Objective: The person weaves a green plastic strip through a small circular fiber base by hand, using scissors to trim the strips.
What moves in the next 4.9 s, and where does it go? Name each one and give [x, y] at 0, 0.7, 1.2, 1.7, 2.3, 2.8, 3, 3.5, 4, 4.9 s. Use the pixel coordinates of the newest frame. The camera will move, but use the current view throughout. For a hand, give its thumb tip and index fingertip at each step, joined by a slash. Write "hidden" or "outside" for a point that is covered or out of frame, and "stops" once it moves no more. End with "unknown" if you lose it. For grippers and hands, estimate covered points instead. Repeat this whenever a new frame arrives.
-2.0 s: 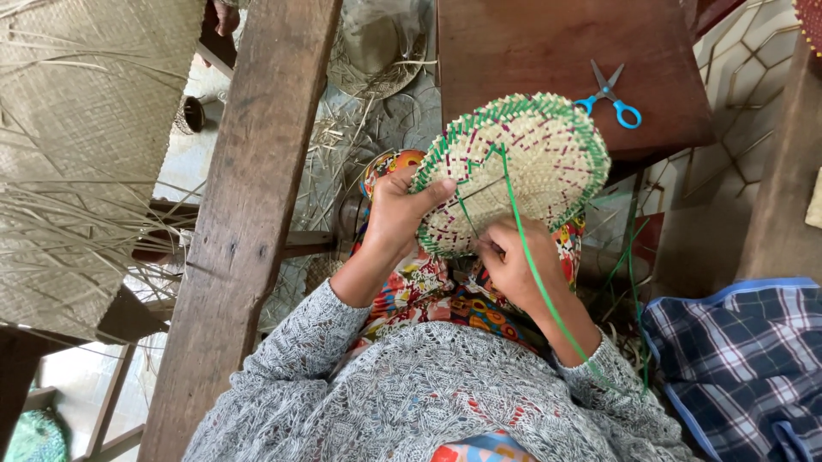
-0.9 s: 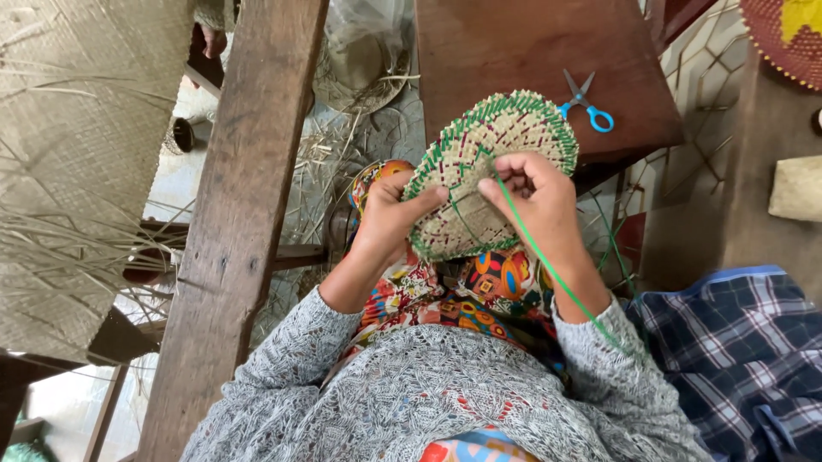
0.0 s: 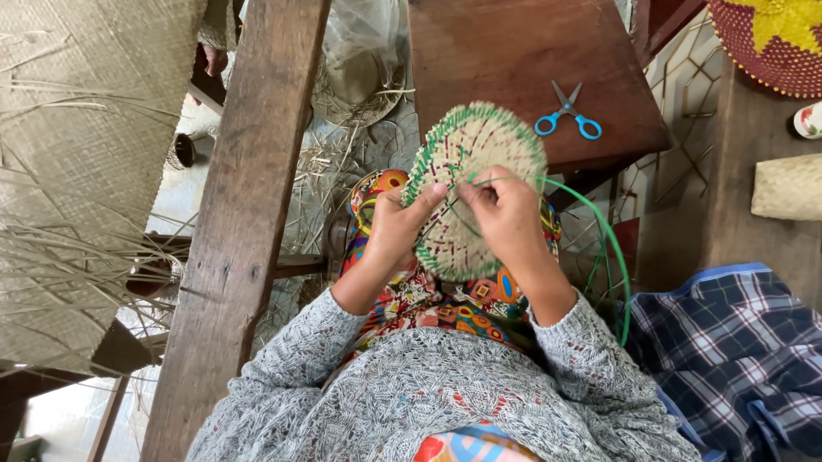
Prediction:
round woven fiber base with green rim: [473, 186] [489, 144] [483, 93] [437, 81] [352, 32] [457, 7] [526, 152] [505, 243] [494, 272] [481, 275]
long green plastic strip: [606, 225] [639, 201] [462, 179] [460, 193] [459, 242] [367, 235] [332, 233] [263, 235] [654, 346] [681, 357]
thin dark weaving needle: [462, 221] [480, 198] [456, 233] hidden hidden hidden [716, 140] [587, 160] [547, 205] [536, 221]
left hand: [447, 187]/[442, 199] [477, 177]/[474, 179] [454, 145]/[454, 160] [432, 126]/[440, 132] [370, 62]/[375, 94] [431, 52]/[418, 38] [499, 144]/[501, 108] [519, 171]/[520, 182] [531, 182]/[520, 200] [522, 205]/[520, 217]
right hand: [461, 187]/[472, 189] [475, 202]/[482, 216] [460, 259]/[458, 248] [465, 214]/[474, 212] outside outside [660, 142]/[669, 135] [555, 160]/[565, 159] [591, 174]/[588, 182] [598, 193]/[600, 194]

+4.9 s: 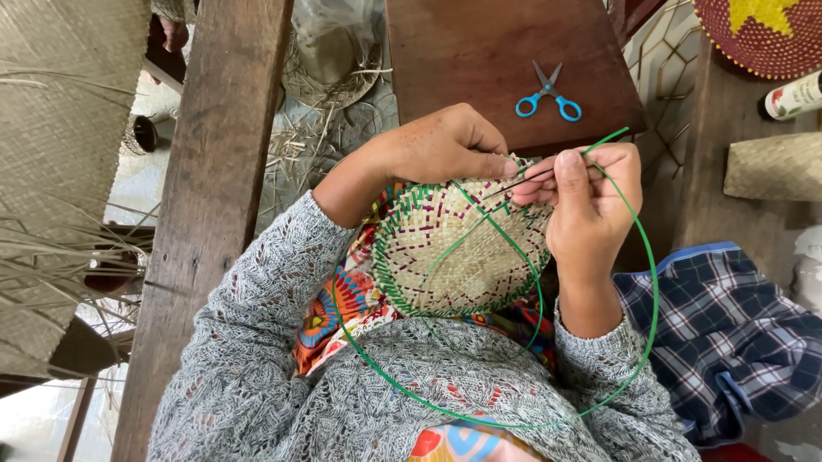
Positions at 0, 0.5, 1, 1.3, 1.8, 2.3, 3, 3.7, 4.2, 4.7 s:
round woven fiber base with green rim: [462, 241] [461, 243] [463, 245] [467, 250] [462, 255] [460, 251] [469, 192] [485, 215] [475, 233] [464, 237]
long green plastic strip: [652, 308] [654, 310] [633, 306] [637, 289] [616, 273] [608, 271] [625, 302] [586, 289] [624, 285] [621, 284]
thin dark weaving needle: [516, 184] [515, 187] [516, 189] [524, 187] [502, 201] [486, 202] [513, 166] [525, 166] [523, 176] [513, 183]
left hand: [502, 169]/[500, 182] [513, 170]/[532, 169] [509, 180]/[541, 156] [500, 231]/[545, 124] [468, 221]/[548, 119] [485, 184]/[514, 108] [451, 204]/[454, 183] [485, 179]/[473, 176] [485, 189]/[474, 187] [479, 197]/[465, 191]
right hand: [576, 153]/[578, 155] [575, 154]/[574, 157] [563, 154]/[565, 162] [559, 151]/[565, 157] [519, 156]/[530, 167] [505, 160]/[514, 172] [556, 137]/[557, 140] [568, 131]/[580, 136] [563, 142]/[564, 145] [557, 155]/[560, 157]

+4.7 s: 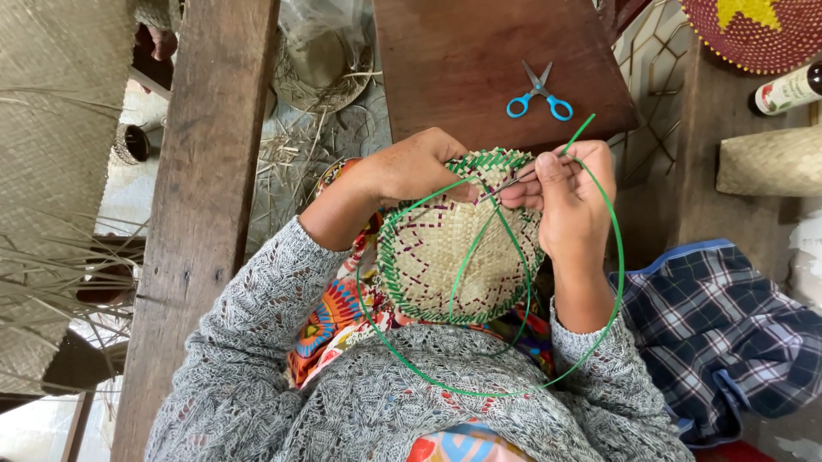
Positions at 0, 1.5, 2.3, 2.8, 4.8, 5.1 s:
round woven fiber base with green rim: [462, 239] [456, 235] [453, 241] [475, 216] [498, 243] [489, 236]
long green plastic strip: [620, 282] [585, 285] [620, 289] [597, 264] [606, 274] [576, 286]
thin dark weaving needle: [510, 184] [495, 185] [467, 211] [464, 199] [479, 212] [479, 202]
left hand: [476, 198]/[462, 192] [466, 195]/[453, 192] [469, 211]/[456, 202] [471, 186]/[468, 180] [502, 221]/[525, 187] [499, 208]/[504, 146]
right hand: [553, 154]/[556, 157] [537, 163]/[540, 162] [487, 180]/[499, 179] [553, 117]/[568, 113] [490, 83]/[507, 76] [490, 147]/[498, 125]

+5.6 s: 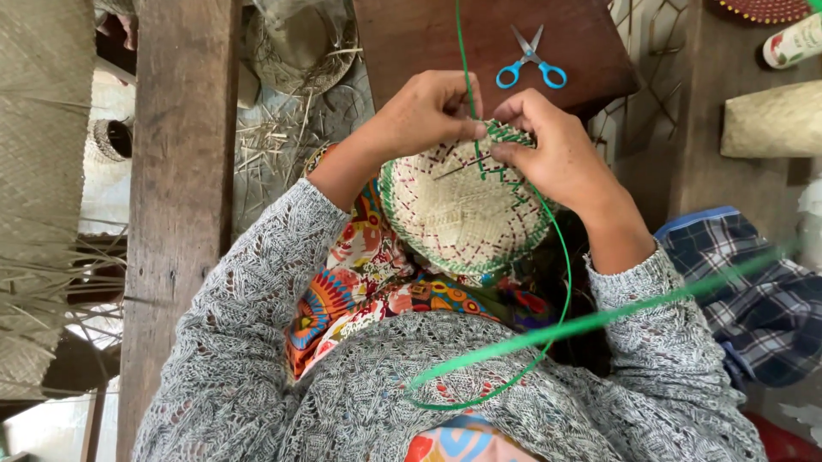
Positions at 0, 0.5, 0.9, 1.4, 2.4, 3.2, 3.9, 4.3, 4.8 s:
round woven fiber base with green rim: [467, 198] [461, 206] [463, 208] [465, 206] [467, 210] [501, 214] [505, 93] [499, 86] [535, 203]
long green plastic strip: [552, 334] [590, 328] [602, 317] [588, 321] [640, 307] [586, 277] [477, 169] [493, 146] outside
thin dark weaving needle: [462, 168] [463, 175] [467, 177] [464, 173] [489, 166] [483, 181] [449, 134] stops
left hand: [487, 134]/[473, 121] [479, 109]/[467, 117] [485, 114]/[464, 123] [486, 131]/[477, 130] [478, 173]/[493, 83] [481, 184]/[482, 141] [447, 127]/[440, 113] [446, 124]/[443, 112] [492, 185]/[490, 133]
right hand: [493, 152]/[500, 122] [490, 161]/[489, 143] [484, 187]/[480, 117] [489, 173]/[489, 107] [487, 178]/[488, 105] [503, 171]/[476, 107] [596, 103]/[611, 92] [538, 210]/[524, 200] outside

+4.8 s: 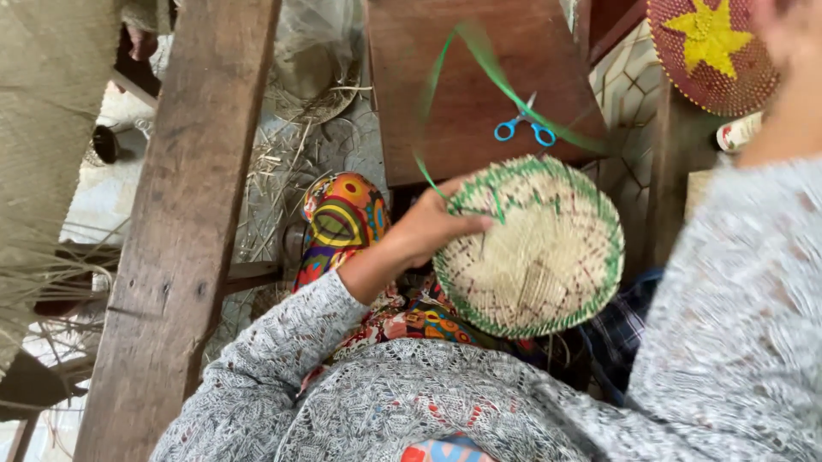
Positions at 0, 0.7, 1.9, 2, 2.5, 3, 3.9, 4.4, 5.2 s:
round woven fiber base with green rim: [529, 246] [515, 133] [524, 173] [516, 174] [516, 173] [516, 174] [523, 175] [515, 177] [516, 175]
long green plastic strip: [469, 38] [368, 54] [414, 68] [424, 67] [452, 67] [416, 59] [476, 77] [444, 81] [441, 80]
thin dark weaving needle: [458, 175] [464, 171] [470, 188] [467, 192] [472, 196] [472, 201] [484, 191] [470, 195] [469, 203]
left hand: [493, 227]/[491, 180] [459, 185]/[442, 144] [473, 193]/[461, 164] [472, 194]/[459, 163] [476, 199]/[470, 164] [484, 207]/[473, 170] [471, 210]/[473, 176] [468, 211]/[465, 183] [465, 202]/[458, 185]
right hand: [795, 6]/[773, 1] [485, 197]/[490, 188] [485, 214]/[493, 214] [495, 199]/[499, 198] [496, 186]/[499, 184] [503, 191]/[505, 184] [433, 207]/[427, 204] [445, 201]/[455, 195] [478, 197]/[476, 194]

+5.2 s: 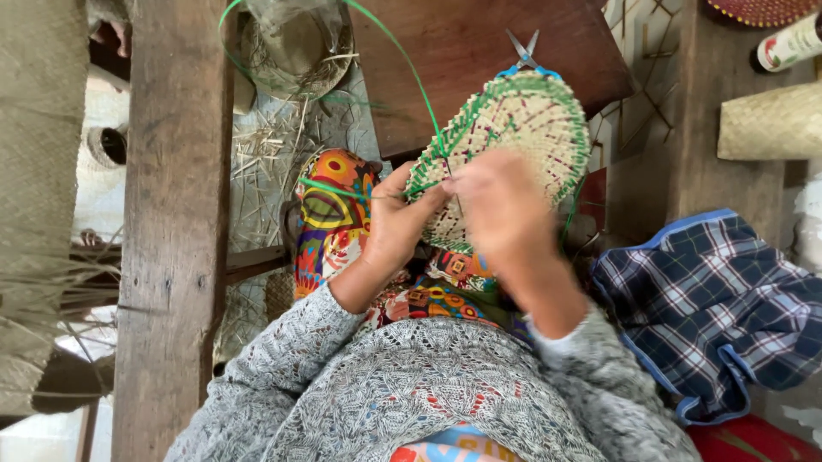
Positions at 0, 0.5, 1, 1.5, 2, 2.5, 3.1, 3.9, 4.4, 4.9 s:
round woven fiber base with green rim: [503, 154] [495, 166] [485, 166] [486, 169] [486, 167] [486, 170] [482, 164] [477, 111] [430, 76] [438, 67]
long green plastic strip: [405, 58] [358, 67] [306, 131] [308, 141] [308, 158] [318, 200] [271, 156] [316, 76] [425, 152] [447, 166]
thin dark weaving needle: [455, 190] [453, 194] [454, 194] [452, 197] [451, 191] [455, 198] [448, 183] [453, 168] hidden hidden
left hand: [451, 188]/[442, 171] [451, 192]/[442, 171] [451, 192]/[446, 172] [449, 193]/[443, 174] [447, 187]/[440, 167] [451, 196]/[445, 180] [443, 185]/[433, 151] [440, 153]/[430, 125] [395, 90]/[375, 59] [393, 85]/[369, 47]
right hand: [457, 186]/[455, 184] [472, 179]/[487, 176] [476, 181]/[481, 171] [468, 180]/[474, 171] [472, 176]/[476, 162] [471, 180]/[477, 176] [453, 206]/[462, 203] [465, 199]/[468, 178] [476, 272]/[478, 263] [784, 403]/[755, 408]

